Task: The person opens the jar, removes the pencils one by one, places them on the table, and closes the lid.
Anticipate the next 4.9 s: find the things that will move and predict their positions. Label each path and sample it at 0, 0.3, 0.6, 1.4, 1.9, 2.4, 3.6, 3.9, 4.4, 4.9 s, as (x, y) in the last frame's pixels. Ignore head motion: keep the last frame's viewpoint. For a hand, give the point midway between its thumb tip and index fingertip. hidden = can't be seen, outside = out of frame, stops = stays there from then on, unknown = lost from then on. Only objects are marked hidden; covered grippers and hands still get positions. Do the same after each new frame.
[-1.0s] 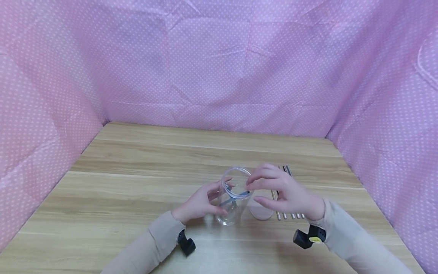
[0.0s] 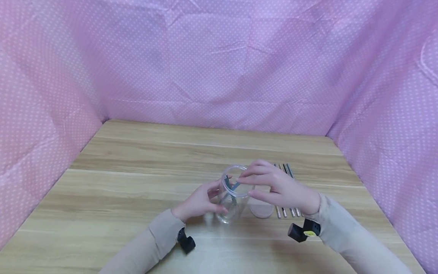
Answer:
light blue pencil: (230, 199) (229, 198) (229, 197) (232, 185) (243, 175) (242, 175) (243, 165) (256, 150) (273, 147) (289, 176)
right hand: (241, 188) (235, 183) (233, 183) (234, 170) (243, 147) (241, 145) (246, 123) (263, 112) (279, 110) (280, 143)

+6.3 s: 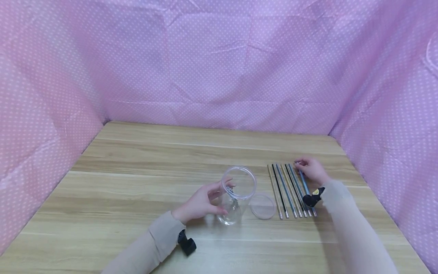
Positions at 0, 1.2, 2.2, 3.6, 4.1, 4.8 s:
right hand: (295, 165) (294, 168) (290, 159) (254, 173) (240, 191) (230, 201)

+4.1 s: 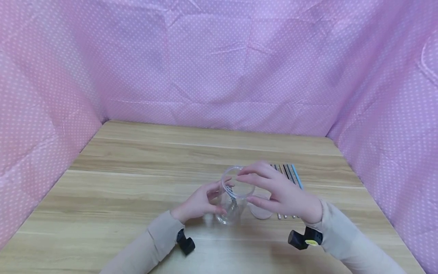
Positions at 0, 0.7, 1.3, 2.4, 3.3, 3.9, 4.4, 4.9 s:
dark green pencil: (232, 196) (232, 196) (232, 196) (235, 193) (233, 195) (234, 188) (245, 176) (244, 175)
right hand: (239, 190) (230, 199) (232, 202) (232, 184) (229, 186) (236, 169) (246, 149) (245, 143)

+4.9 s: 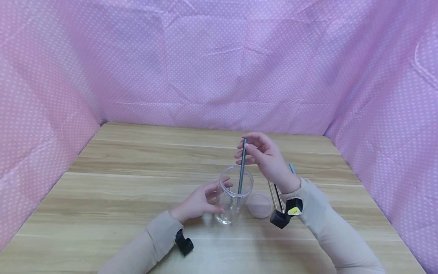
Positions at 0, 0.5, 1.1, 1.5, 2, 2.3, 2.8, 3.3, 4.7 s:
dark green pencil: (242, 174) (235, 171) (243, 155) (269, 154) (288, 171) (299, 169) (312, 174) (315, 183) (304, 188)
left hand: (226, 197) (226, 195) (226, 197) (225, 197) (226, 198) (225, 197) (226, 197) (225, 197) (214, 186)
right hand: (242, 142) (234, 138) (248, 114) (266, 115) (280, 138) (293, 137) (302, 146) (305, 156) (293, 164)

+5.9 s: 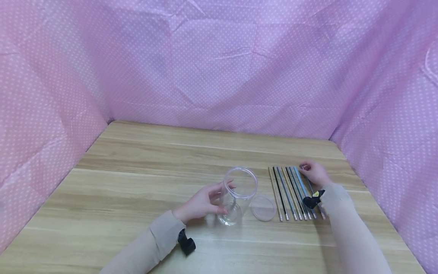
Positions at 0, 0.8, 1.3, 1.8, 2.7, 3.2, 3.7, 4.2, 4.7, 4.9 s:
dark green pencil: (313, 192) (357, 210) (366, 209) stops
left hand: (229, 198) (243, 208) stops
right hand: (300, 169) (307, 169) (308, 161) (292, 160) (274, 172) (272, 176) (260, 202) (254, 214) stops

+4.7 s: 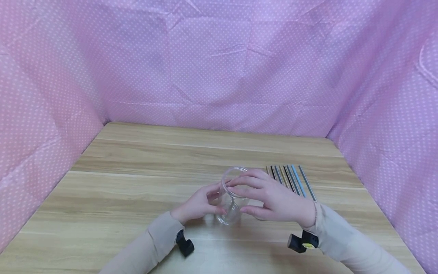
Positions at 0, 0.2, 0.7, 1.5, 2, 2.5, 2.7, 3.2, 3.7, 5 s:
dark navy pencil: (231, 199) (231, 199) (235, 193) (232, 192) (231, 190) (225, 176) (231, 169) (234, 165) (237, 165) (287, 167)
left hand: (228, 198) (228, 198) (228, 199) (227, 197) (223, 194) (217, 188) (217, 187) (218, 189) (220, 191) (228, 197)
right hand: (232, 203) (232, 202) (236, 187) (233, 184) (228, 180) (224, 150) (227, 137) (237, 126) (237, 125) (280, 126)

